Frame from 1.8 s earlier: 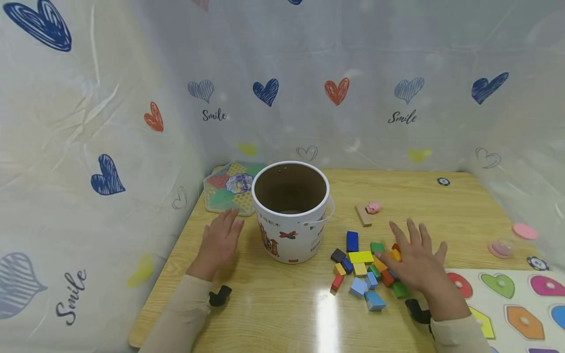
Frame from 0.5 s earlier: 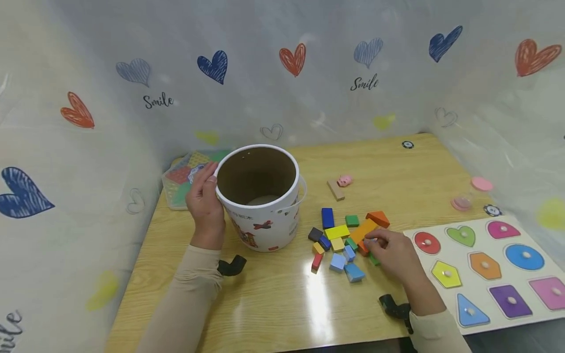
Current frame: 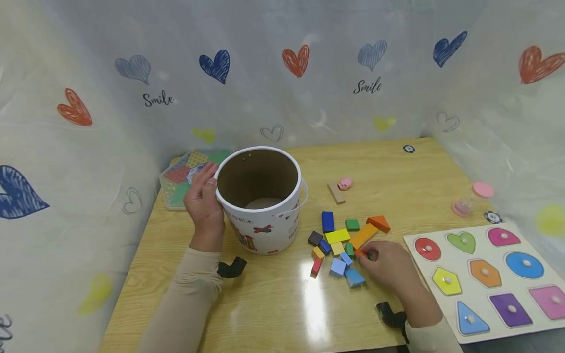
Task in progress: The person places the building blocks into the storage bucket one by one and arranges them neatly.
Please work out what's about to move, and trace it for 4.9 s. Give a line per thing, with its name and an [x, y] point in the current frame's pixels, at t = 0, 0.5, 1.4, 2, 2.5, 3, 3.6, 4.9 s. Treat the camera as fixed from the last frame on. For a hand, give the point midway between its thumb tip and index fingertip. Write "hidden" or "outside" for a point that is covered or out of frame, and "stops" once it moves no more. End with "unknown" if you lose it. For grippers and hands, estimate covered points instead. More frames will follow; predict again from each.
small red-orange block: [359, 253] [351, 215] hidden hidden hidden hidden hidden hidden
dark blue rectangular block: [328, 222] [328, 222] [328, 222] [326, 219] [329, 188] [291, 180] hidden hidden
orange triangular block: [379, 223] [379, 223] [379, 223] [379, 223] [379, 223] [379, 223] [379, 223] [320, 176]
right hand: [357, 256] [353, 216] [319, 179] [324, 230] [330, 201] [294, 190] [352, 198] [318, 182]

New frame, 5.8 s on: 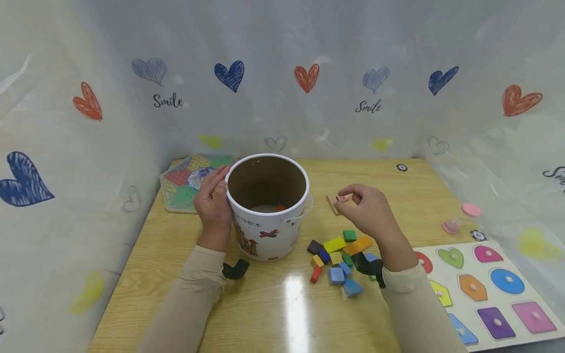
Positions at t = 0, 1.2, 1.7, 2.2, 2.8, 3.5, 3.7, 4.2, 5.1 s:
green square block: [350, 235] [327, 186] [297, 181] hidden hidden hidden hidden hidden hidden
long orange block: [358, 245] [358, 245] [358, 245] [358, 245] [361, 247] [358, 201] [348, 178] [300, 190] [262, 209]
right hand: [334, 201] [325, 191] [296, 185] [324, 180] [364, 242] [363, 206] [353, 186] [303, 190] [326, 222]

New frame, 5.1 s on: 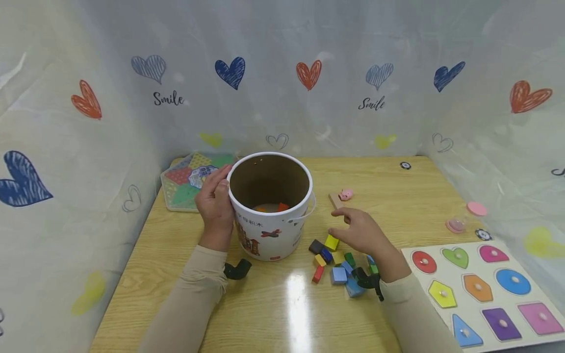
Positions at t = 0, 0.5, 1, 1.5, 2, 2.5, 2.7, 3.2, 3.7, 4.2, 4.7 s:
bright yellow rectangular block: [332, 241] [334, 237] [333, 191] [300, 186] [297, 187] [275, 200] [267, 205] stops
dark purple cube: [316, 246] [316, 246] [316, 246] [316, 246] [316, 246] [316, 246] [316, 246] [316, 246] [314, 245] [335, 186] [304, 183]
right hand: [328, 222] [332, 240] [329, 194] [299, 187] [295, 189] [301, 188] [319, 189] [322, 249] [316, 248] [331, 192] [303, 186]

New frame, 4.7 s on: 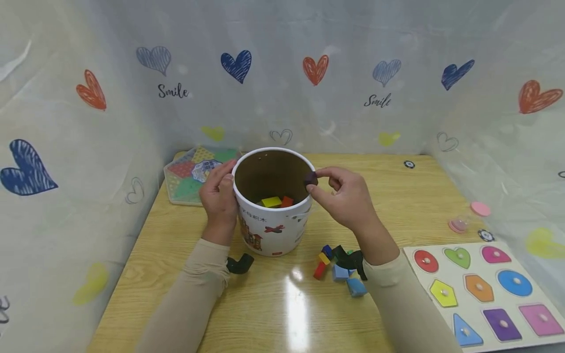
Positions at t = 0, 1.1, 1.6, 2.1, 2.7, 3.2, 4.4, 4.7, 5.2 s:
plain wooden plank block: [341, 200] [341, 200] [340, 199] [339, 170] [300, 191] hidden hidden hidden hidden
dark blue letter cube: [328, 252] [328, 252] [328, 252] [328, 252] [328, 252] [328, 252] [337, 204] [315, 185] hidden
right hand: [309, 183] [348, 214] [343, 214] [338, 181] [311, 194] [326, 212] [332, 209] [315, 188] [322, 189]

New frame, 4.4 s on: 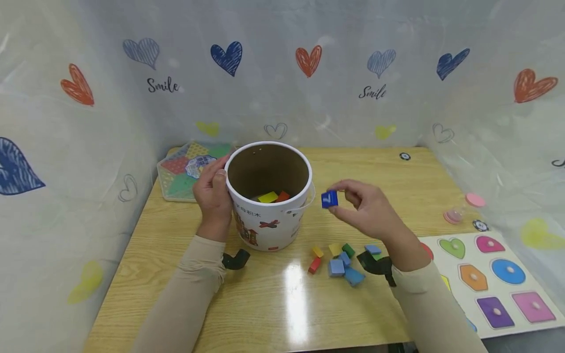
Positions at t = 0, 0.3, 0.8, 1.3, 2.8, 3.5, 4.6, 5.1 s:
dark blue letter cube: [329, 199] [306, 180] hidden hidden hidden hidden hidden hidden
small dark green block: [348, 250] [348, 250] [348, 250] [348, 250] [297, 187] hidden hidden hidden
light blue rectangular block: [373, 249] [373, 249] [373, 249] [373, 249] [373, 249] [373, 249] [307, 173] [298, 180]
right hand: [325, 203] [307, 183] [315, 183] [348, 238] [304, 185] [367, 243] [304, 180] [296, 186]

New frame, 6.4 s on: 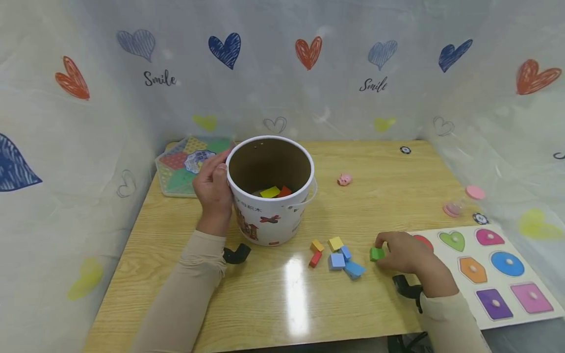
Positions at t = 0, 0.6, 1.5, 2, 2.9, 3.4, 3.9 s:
light green cube: [377, 254] [310, 167] hidden hidden hidden hidden hidden
small light blue block: [345, 253] [345, 253] [345, 253] [345, 253] [301, 178] hidden hidden
right hand: [374, 254] [313, 173] [330, 188] [345, 254] [303, 180] [315, 184] [335, 238]

